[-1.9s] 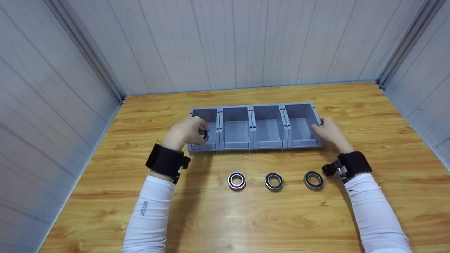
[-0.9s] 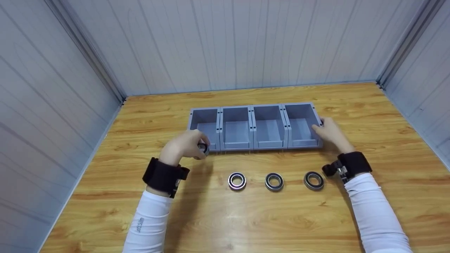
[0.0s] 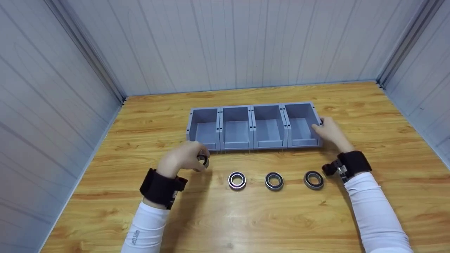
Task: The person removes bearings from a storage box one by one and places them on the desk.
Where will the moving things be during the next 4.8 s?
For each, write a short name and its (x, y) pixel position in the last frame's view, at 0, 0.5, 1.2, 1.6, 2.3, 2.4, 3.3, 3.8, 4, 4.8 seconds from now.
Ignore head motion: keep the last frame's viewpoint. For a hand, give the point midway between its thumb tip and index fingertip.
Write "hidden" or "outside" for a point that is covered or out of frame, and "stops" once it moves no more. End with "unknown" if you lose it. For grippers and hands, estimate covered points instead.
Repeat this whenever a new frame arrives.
steel ball bearing with black seal: (202, 161) (202, 165) (202, 172) (203, 177) (203, 179) stops
left hand: (204, 163) (204, 168) (203, 176) (203, 179) (204, 183) stops

